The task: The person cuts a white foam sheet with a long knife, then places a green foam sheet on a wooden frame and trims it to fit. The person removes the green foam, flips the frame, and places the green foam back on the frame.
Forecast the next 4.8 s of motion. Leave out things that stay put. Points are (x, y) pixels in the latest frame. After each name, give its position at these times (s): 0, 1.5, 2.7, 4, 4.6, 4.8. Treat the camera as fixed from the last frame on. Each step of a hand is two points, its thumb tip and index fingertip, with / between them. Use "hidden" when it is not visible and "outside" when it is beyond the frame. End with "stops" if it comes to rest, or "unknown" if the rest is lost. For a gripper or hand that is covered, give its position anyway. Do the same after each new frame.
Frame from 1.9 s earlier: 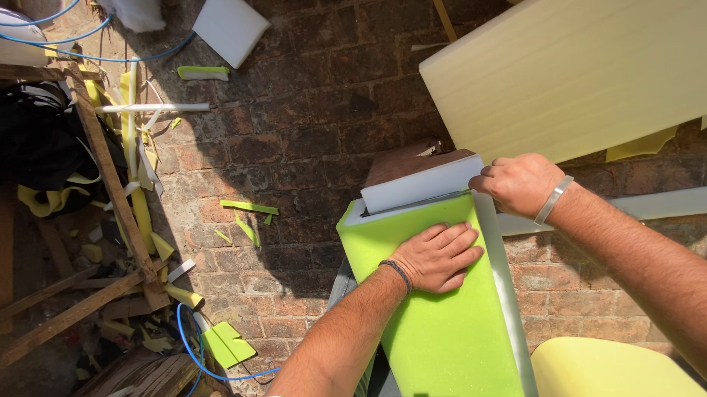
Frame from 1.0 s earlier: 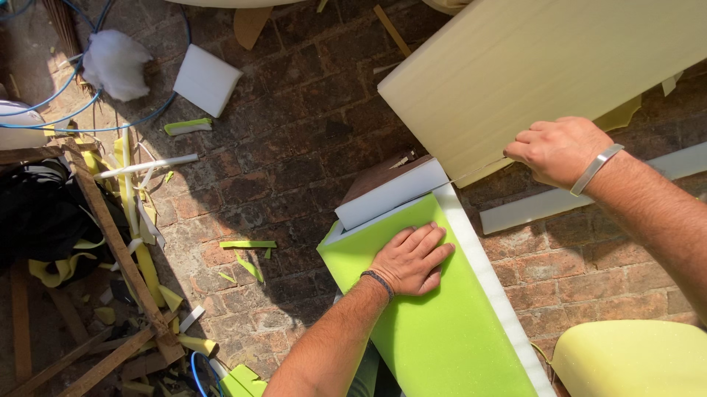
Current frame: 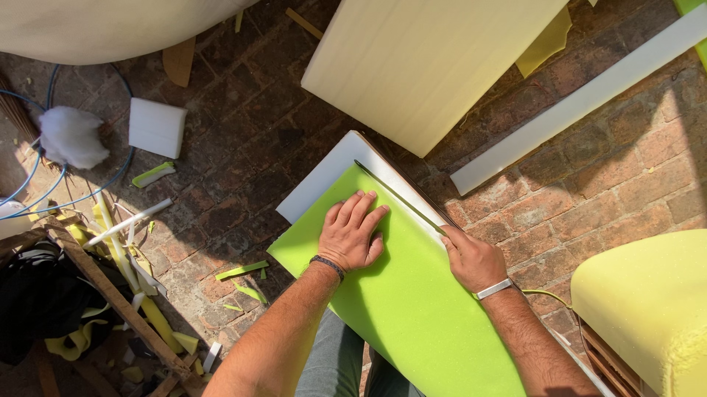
long metal knife: (400, 198) (406, 224) (501, 339) outside (450, 366) (456, 364)
left hand: (375, 237)/(382, 207) (370, 239)/(378, 209) (405, 275)/(396, 242) (441, 315)/(460, 282) (508, 320)/(538, 293) (508, 319)/(537, 290)
right hand: (444, 240)/(444, 226) (450, 262)/(447, 249) (540, 378)/(532, 361) outside (451, 373)/(460, 368) (453, 378)/(463, 373)

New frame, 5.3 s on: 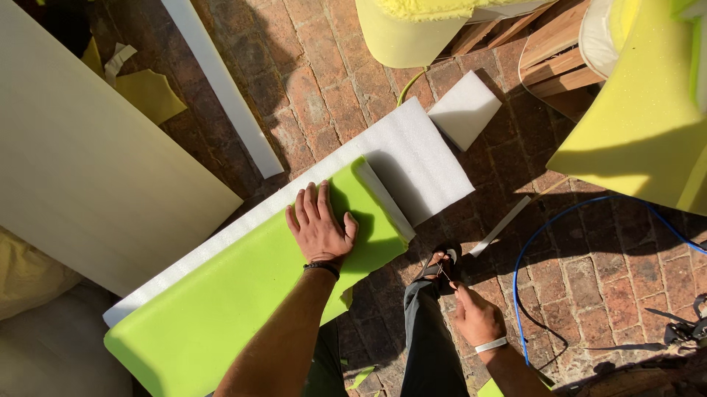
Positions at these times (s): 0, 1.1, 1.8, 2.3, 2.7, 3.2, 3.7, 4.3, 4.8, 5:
long metal knife: (446, 276) (465, 199) (318, 172) (227, 216) (241, 286) (265, 294) (201, 252) (156, 252) (160, 244) (167, 237)
green foam-covered panel: (265, 287) (262, 346) outside outside outside outside hidden hidden hidden hidden
white rectangular foam sheet: (282, 201) (282, 201) (282, 201) (282, 201) (282, 201) (282, 201) (282, 201) (230, 249) (220, 263) (221, 254)
left hand: (349, 213)/(323, 181) (298, 326)/(274, 293) outside outside outside outside (223, 312)/(224, 305) (207, 298)/(214, 304) (186, 294)/(195, 308) (189, 290)/(192, 305)
right hand: (457, 303)/(456, 285) (458, 259)/(454, 254) (361, 218)/(354, 215) (294, 224)/(297, 221) (290, 299)/(292, 293) (304, 325)/(307, 307) (240, 268)/(239, 252) (189, 260)/(181, 242) (191, 253)/(178, 233) (197, 249)/(188, 227)

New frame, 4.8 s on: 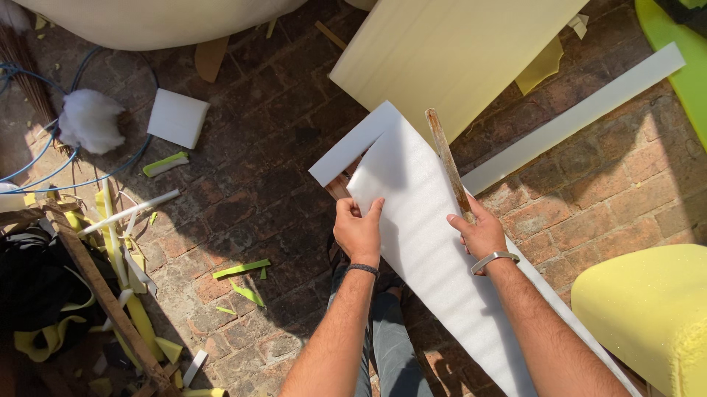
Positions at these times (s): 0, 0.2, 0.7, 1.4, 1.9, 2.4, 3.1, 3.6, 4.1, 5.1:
long metal knife: (449, 165) (451, 168) (448, 137) (341, 53) (355, 47) (513, 222) (521, 250) (507, 237) (571, 295) (590, 375)
white rectangular foam sheet: (453, 270) (459, 265) (418, 245) (371, 227) (380, 242) (407, 263) (418, 281) (384, 293) (337, 275) (483, 229)
white U-shaped foam offcut: (508, 248) (520, 264) (430, 171) (341, 110) (371, 116) (448, 216) (465, 243) (463, 237) (490, 251) (430, 212)
left hand: (382, 198)/(362, 211) (393, 208)/(376, 216) (350, 189)/(322, 187) (320, 184)/(305, 187) (313, 225)/(298, 227) (415, 309)/(399, 315) (417, 318)/(403, 306) (393, 345)/(382, 352) (358, 338)/(350, 331) (485, 285)/(473, 289)
right hand: (450, 218)/(463, 189) (450, 220)/(463, 196) (436, 193)/(444, 192) (345, 104)/(374, 102) (351, 100)/(381, 98) (487, 266)/(509, 268) (495, 288)/(524, 286) (487, 277)/(516, 276) (536, 329)/(551, 337) (537, 380)/(527, 378)

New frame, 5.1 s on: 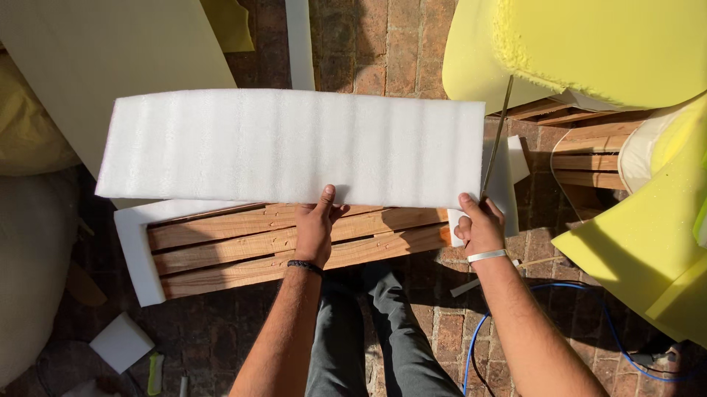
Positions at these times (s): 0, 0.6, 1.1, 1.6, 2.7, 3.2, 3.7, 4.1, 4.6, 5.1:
long metal knife: (497, 138) (475, 131) (457, 126) (340, 123) (282, 124) (310, 108) (305, 113) (239, 209) (237, 221) (290, 257)
white rectangular foam sheet: (298, 149) (581, 48) (547, 110) stops
white U-shaped foam offcut: (204, 206) (327, 180) (307, 188) (307, 189) (286, 190) (295, 179) (300, 167) (283, 186) (300, 186) (328, 177)
left hand: (328, 187)/(337, 196) (343, 201)/(338, 172) (288, 205)/(270, 166) (296, 206)/(283, 160) (286, 193)/(253, 164) (190, 218)/(159, 202) (184, 256)/(170, 226) (181, 258)/(171, 223) (187, 254)/(186, 221) (244, 330)/(228, 308)
right hand: (463, 193)/(466, 197) (623, 130)/(620, 135) (434, 189)/(441, 178) (355, 186)/(364, 171) (298, 183)/(306, 192) (322, 168)/(329, 175) (318, 169)/(322, 165) (281, 224)/(277, 206) (280, 241)/(275, 200) (341, 307)/(352, 268)

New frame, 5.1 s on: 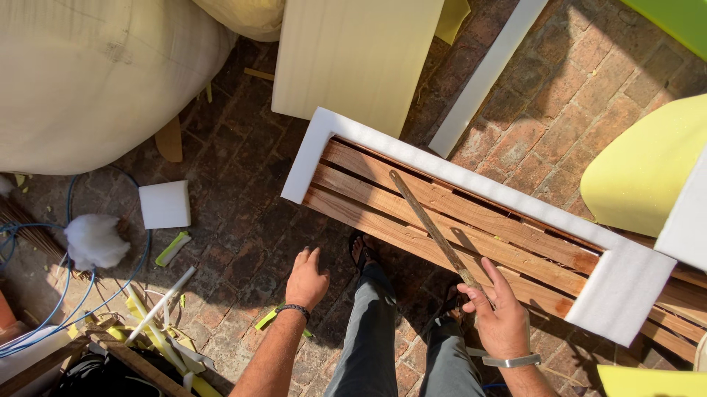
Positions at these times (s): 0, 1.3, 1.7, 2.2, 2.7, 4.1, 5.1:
long metal knife: (431, 228) (572, 316) (520, 315) (356, 352) outside outside outside
left hand: (325, 272)/(316, 247) outside/(548, 396) (471, 393)/(491, 379) outside/(375, 387) outside outside outside
right hand: (470, 290)/(487, 263) outside (550, 394)/(480, 386) outside outside outside outside

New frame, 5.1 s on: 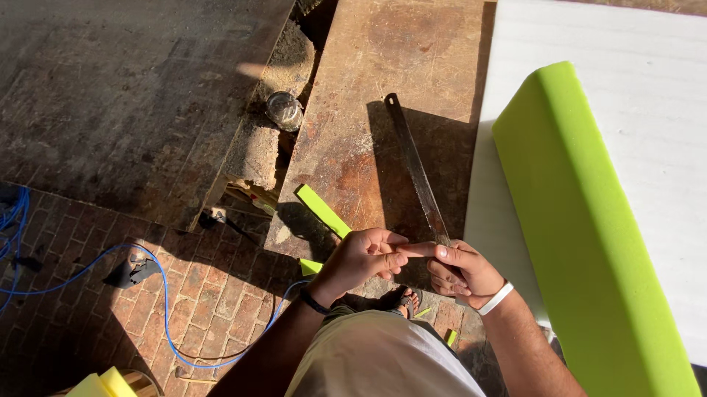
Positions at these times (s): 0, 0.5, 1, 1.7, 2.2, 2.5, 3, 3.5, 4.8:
long metal knife: (416, 171) (376, 82) (358, 65) (426, 91) (443, 87) (444, 94) (486, 126) (488, 98) (464, 102)
left hand: (408, 259)/(408, 250) (375, 163)/(380, 168) (356, 123)/(351, 128) (389, 140)/(386, 147) (409, 140)/(405, 147) (420, 154)/(408, 155) (432, 164)/(435, 173) (431, 118)/(443, 137) (430, 115)/(429, 141)
right hand: (439, 245)/(406, 250) (412, 154)/(381, 173) (374, 123)/(371, 137) (401, 142)/(393, 157) (424, 145)/(414, 160) (426, 149)/(428, 174) (451, 165)/(448, 189) (431, 139)/(413, 146) (438, 149)/(411, 157)

